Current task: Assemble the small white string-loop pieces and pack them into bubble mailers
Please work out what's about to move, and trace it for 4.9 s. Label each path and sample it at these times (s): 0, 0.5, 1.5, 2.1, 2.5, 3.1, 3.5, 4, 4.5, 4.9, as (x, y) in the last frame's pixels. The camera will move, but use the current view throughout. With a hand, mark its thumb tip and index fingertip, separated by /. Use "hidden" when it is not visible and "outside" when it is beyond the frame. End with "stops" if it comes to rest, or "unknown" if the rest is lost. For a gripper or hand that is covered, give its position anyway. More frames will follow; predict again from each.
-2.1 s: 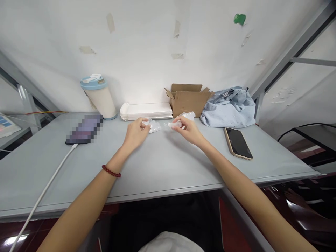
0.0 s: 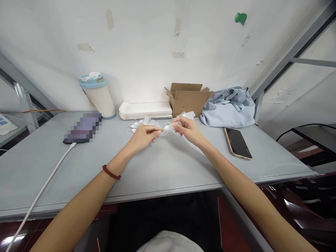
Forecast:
small white string-loop tag: (168, 127) (167, 130) (166, 129) (166, 130) (167, 129) (165, 130) (146, 123) hidden hidden hidden
small white string-loop tag: hidden hidden hidden hidden hidden hidden (175, 126) (174, 126) (172, 124) (168, 126)
left hand: (163, 132)/(163, 134) (163, 134)/(162, 138) (162, 133)/(161, 136) (162, 134)/(161, 137) (162, 131)/(161, 136) (161, 132)/(160, 137) (143, 122)/(144, 127) (144, 123)/(143, 124) (149, 125)/(149, 126) (157, 128)/(158, 131)
right hand: (172, 124)/(172, 125) (170, 128)/(169, 128) (170, 129)/(168, 128) (170, 130)/(167, 129) (171, 128)/(168, 127) (169, 129)/(168, 128) (175, 129)/(171, 123) (177, 133)/(172, 130) (176, 126)/(173, 124) (172, 124)/(173, 123)

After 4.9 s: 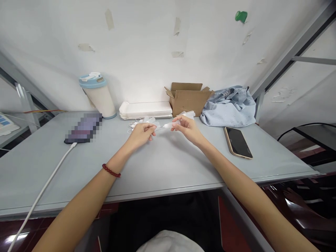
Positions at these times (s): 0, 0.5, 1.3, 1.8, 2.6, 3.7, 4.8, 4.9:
left hand: (157, 127)/(158, 130) (160, 129)/(158, 134) (161, 128)/(158, 133) (160, 128)/(158, 133) (160, 132)/(159, 136) (160, 126)/(159, 133) (160, 127)/(158, 136) (161, 129)/(157, 137)
right hand: (172, 124)/(173, 123) (172, 123)/(173, 123) (172, 123)/(172, 123) (172, 124)/(172, 124) (169, 128)/(167, 128) stops

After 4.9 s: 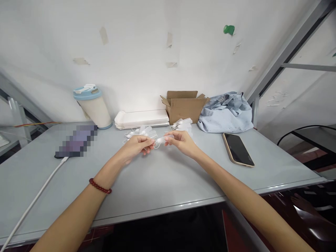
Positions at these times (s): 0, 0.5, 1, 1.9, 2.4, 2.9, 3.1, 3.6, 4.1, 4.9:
small white string-loop tag: (161, 140) (161, 140) (118, 116) hidden hidden hidden hidden (123, 141) stops
small white string-loop tag: hidden hidden hidden hidden (176, 132) (171, 128) (168, 131) (164, 134) (163, 135) (163, 140)
left hand: (157, 139)/(154, 147) (158, 142)/(154, 148) (116, 120)/(116, 123) (133, 137)/(130, 144) (134, 137)/(132, 142) (147, 135)/(146, 140) (152, 133)/(152, 136) (156, 137)/(155, 141) (155, 138)/(156, 140) (156, 144)/(156, 147)
right hand: (164, 138)/(162, 138) (165, 136)/(165, 143) (178, 134)/(176, 133) (180, 135)/(177, 133) (181, 135)/(176, 132) (176, 127)/(172, 127) (174, 128)/(171, 131) (170, 131)/(168, 136) (170, 131)/(167, 136) (167, 136)/(168, 143)

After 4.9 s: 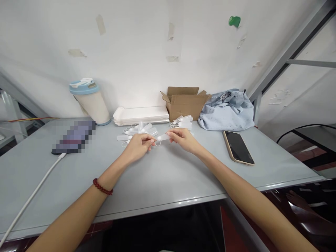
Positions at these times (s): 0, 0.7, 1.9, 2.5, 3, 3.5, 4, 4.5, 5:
small white string-loop tag: (163, 137) (162, 139) (164, 140) (131, 123) (132, 127) hidden hidden hidden hidden
small white string-loop tag: hidden hidden hidden (187, 142) (187, 142) (187, 144) (178, 135) (171, 131) (168, 135)
left hand: (155, 141)/(156, 145) (156, 142)/(156, 146) (160, 144)/(158, 149) (126, 125)/(127, 128) (133, 131)/(134, 130) (141, 132)/(142, 132) (152, 137)/(152, 136) (159, 136)/(159, 137) (158, 136)/(158, 142)
right hand: (168, 133)/(168, 140) (167, 134)/(167, 141) (167, 134)/(166, 139) (183, 126)/(182, 130) (182, 133)/(185, 136) (185, 145)/(187, 142) (181, 136)/(180, 136) (175, 131)/(172, 134) (172, 134)/(168, 137)

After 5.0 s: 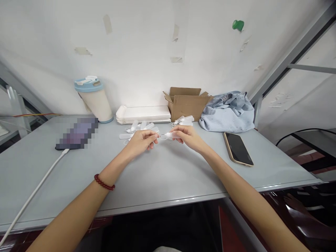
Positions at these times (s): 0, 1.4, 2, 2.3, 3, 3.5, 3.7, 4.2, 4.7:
small white string-loop tag: (170, 134) (169, 138) (168, 140) (168, 142) (161, 130) (135, 124) hidden hidden hidden
small white string-loop tag: hidden hidden hidden hidden hidden (181, 139) (181, 139) (175, 136) (170, 136)
left hand: (160, 135)/(160, 141) (163, 139)/(163, 145) (164, 144)/(165, 149) (165, 145)/(164, 151) (153, 133)/(153, 139) (132, 124)/(134, 125) (136, 126)/(138, 127) (158, 140)/(159, 138) (160, 136)/(160, 140)
right hand: (174, 133)/(170, 136) (172, 135)/(169, 139) (171, 139)/(168, 142) (171, 140)/(168, 142) (166, 137)/(166, 128) (188, 135)/(183, 133) (186, 138)/(183, 138) (177, 139)/(175, 137) (171, 140)/(169, 138)

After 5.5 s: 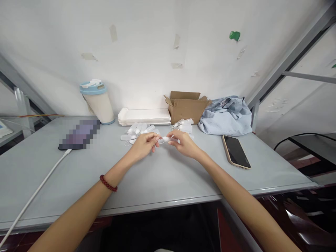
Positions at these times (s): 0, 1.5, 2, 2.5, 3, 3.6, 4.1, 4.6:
small white string-loop tag: (167, 139) (167, 139) (166, 140) (167, 138) (164, 142) (165, 142) (165, 141) (141, 125)
left hand: (162, 137)/(163, 140) (161, 139)/(162, 142) (160, 142)/(162, 146) (160, 141)/(161, 139) (159, 143)/(159, 147) (161, 143)/(160, 148) (162, 142)/(160, 145) (138, 125)/(137, 127)
right hand: (169, 141)/(167, 140) (171, 140)/(167, 139) (170, 142)/(164, 141) (170, 140)/(165, 138) (168, 144)/(163, 142) (167, 144)/(162, 143) (167, 143)/(163, 142) (180, 136)/(178, 131)

